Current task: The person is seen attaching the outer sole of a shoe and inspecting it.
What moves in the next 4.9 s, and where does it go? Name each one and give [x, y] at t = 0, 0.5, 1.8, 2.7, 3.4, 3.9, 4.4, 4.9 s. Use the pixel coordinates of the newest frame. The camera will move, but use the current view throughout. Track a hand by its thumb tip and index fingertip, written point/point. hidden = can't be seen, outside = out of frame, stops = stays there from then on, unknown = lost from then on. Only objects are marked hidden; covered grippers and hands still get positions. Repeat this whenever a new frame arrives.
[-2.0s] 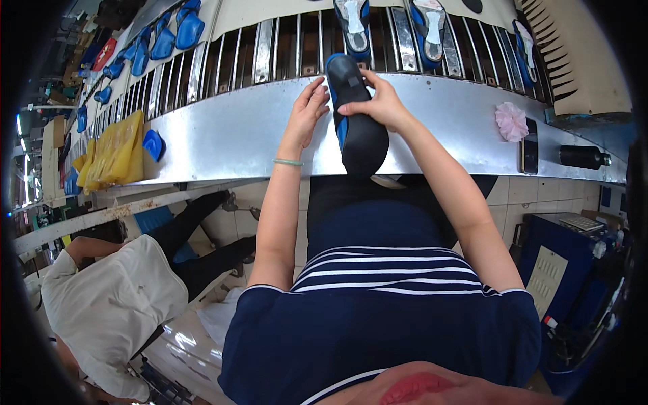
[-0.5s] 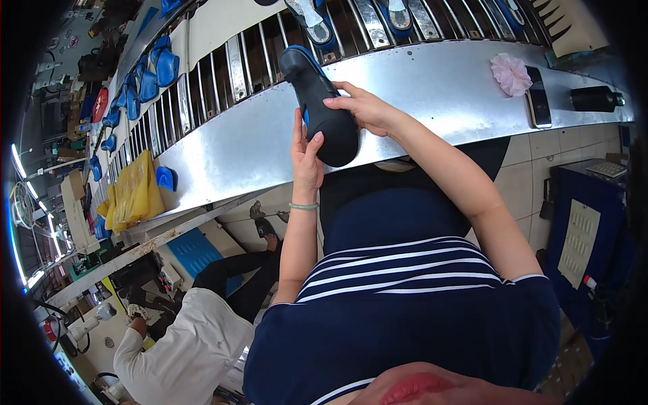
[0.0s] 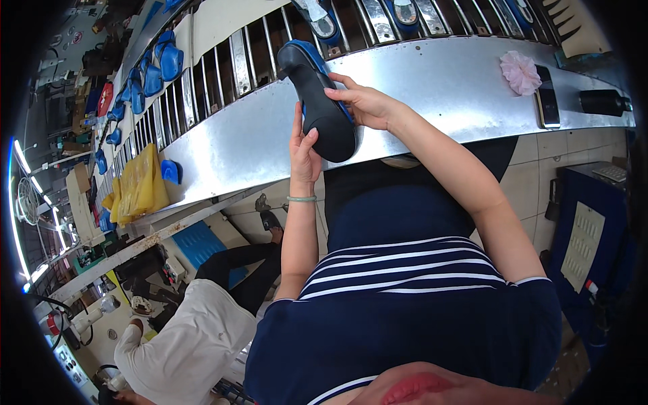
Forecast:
black heeled sandal on blue last: [318, 101] [303, 103] [309, 102] [312, 102] [317, 100] stops
left hand: [315, 129]/[301, 104] [303, 114]/[296, 107] [314, 110]/[300, 105] [310, 104]/[301, 105] [324, 102]/[304, 105] [322, 100]/[306, 103] [317, 99]/[306, 103] [330, 113]/[307, 103]

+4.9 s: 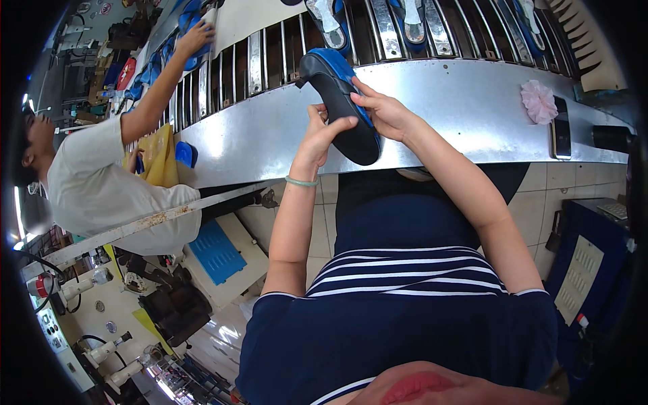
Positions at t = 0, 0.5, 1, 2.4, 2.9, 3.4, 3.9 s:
black heeled sandal on blue last: [340, 103] [380, 92] [387, 86] [381, 90] stops
left hand: [353, 119]/[331, 106] [398, 128]/[360, 91] [401, 122]/[373, 90] [392, 121]/[366, 103] stops
right hand: [352, 94]/[352, 83] [395, 99]/[391, 93] [407, 94]/[396, 93] [393, 105]/[397, 92] [394, 106]/[398, 92] stops

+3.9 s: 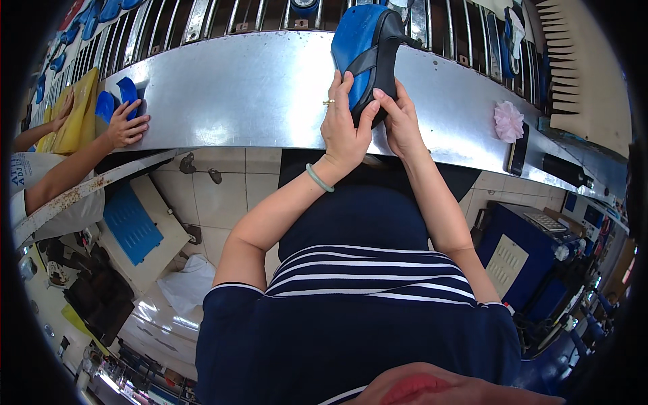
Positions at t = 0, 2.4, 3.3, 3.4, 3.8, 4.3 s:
black heeled sandal on blue last: [368, 64] [362, 71] [362, 71] [362, 71] [362, 70] [363, 84]
left hand: [375, 103]/[348, 76] [362, 103]/[345, 61] [360, 104]/[343, 61] [361, 103]/[345, 60] [364, 105]/[345, 60] [384, 113]/[342, 81]
right hand: [376, 91]/[381, 73] [366, 98]/[383, 76] [368, 100]/[381, 76] [368, 100]/[381, 76] [370, 101]/[382, 78] [401, 104]/[392, 89]

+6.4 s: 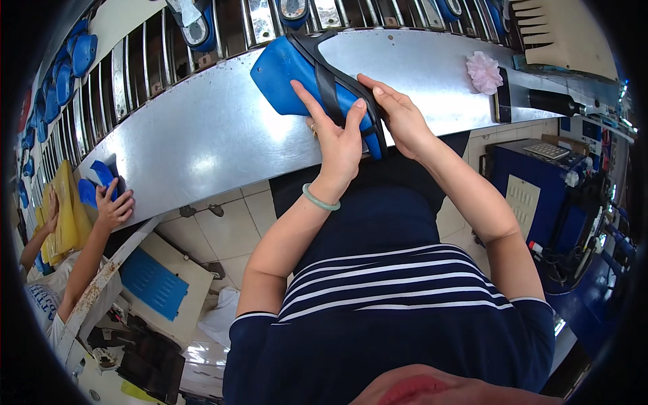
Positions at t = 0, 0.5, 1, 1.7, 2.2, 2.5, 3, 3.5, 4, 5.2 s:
black heeled sandal on blue last: [323, 89] [322, 90] [321, 90] [322, 88] [305, 108] [302, 116] [299, 114] [297, 115] [298, 111] [321, 99]
left hand: [358, 104]/[293, 88] [356, 107]/[292, 90] [355, 105]/[293, 90] [333, 118]/[279, 97] [300, 127]/[267, 104] [301, 136]/[271, 105] [285, 134]/[267, 109] [282, 129]/[264, 112] [283, 122]/[268, 106] [287, 120]/[289, 94]
right hand: [375, 88]/[358, 80] [361, 90]/[353, 77] [365, 91]/[355, 84] [369, 92]/[354, 90] [337, 132]/[331, 95] [330, 146]/[323, 98] [321, 142]/[320, 90] [339, 99]/[317, 96] [327, 91]/[312, 84] [354, 86]/[334, 80]

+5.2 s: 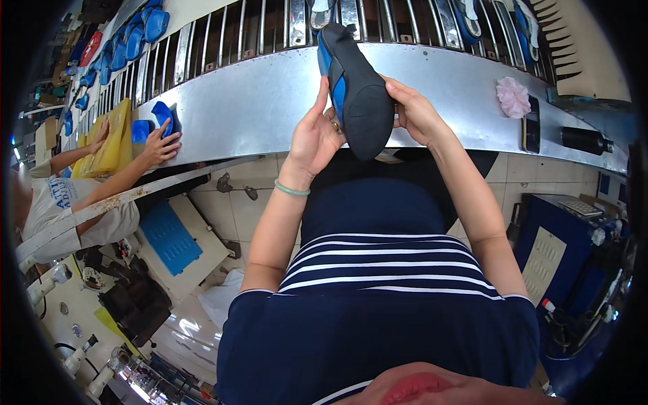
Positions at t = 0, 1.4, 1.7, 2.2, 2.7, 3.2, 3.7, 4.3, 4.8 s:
black heeled sandal on blue last: [355, 89] [368, 90] [363, 92] [365, 92] [364, 86] [367, 81] [343, 91] [316, 89] [311, 84]
left hand: [323, 96]/[331, 82] [393, 118]/[343, 78] [384, 111]/[332, 79] [385, 115]/[338, 77] [371, 73]/[333, 58] [386, 104]/[346, 71] [332, 79]/[340, 69] [304, 108]/[335, 84] [298, 109]/[331, 69]
right hand: [384, 83]/[371, 79] [396, 92]/[385, 91] [390, 98]/[384, 89] [391, 97]/[384, 89] [390, 84]/[379, 85] [398, 76]/[377, 83] [356, 114]/[363, 72] [340, 144]/[338, 109] [331, 148]/[338, 109]

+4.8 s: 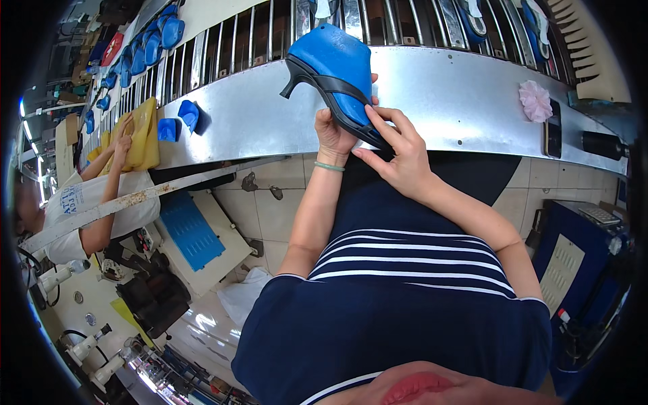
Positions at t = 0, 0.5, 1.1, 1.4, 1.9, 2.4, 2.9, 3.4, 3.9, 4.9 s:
black heeled sandal on blue last: [339, 86] [345, 87] [348, 88] [349, 89] [343, 79] [339, 73] [379, 64] [384, 69] [382, 77] [401, 101]
left hand: [327, 111]/[358, 72] [329, 104]/[360, 79] [326, 100]/[359, 79] [317, 95]/[362, 72] [320, 90]/[356, 66] [359, 116]/[333, 64] [404, 107]/[347, 46] [393, 100]/[350, 49] [386, 88]/[330, 47] [391, 85]/[371, 52]
right hand: [359, 150]/[366, 111] [365, 131]/[374, 105] [365, 146]/[374, 104] [373, 159]/[371, 104] [376, 131]/[383, 104] [367, 128]/[378, 74] [377, 76]/[394, 30] [397, 54]/[389, 36] [398, 57]/[385, 44] [394, 95]/[401, 74]

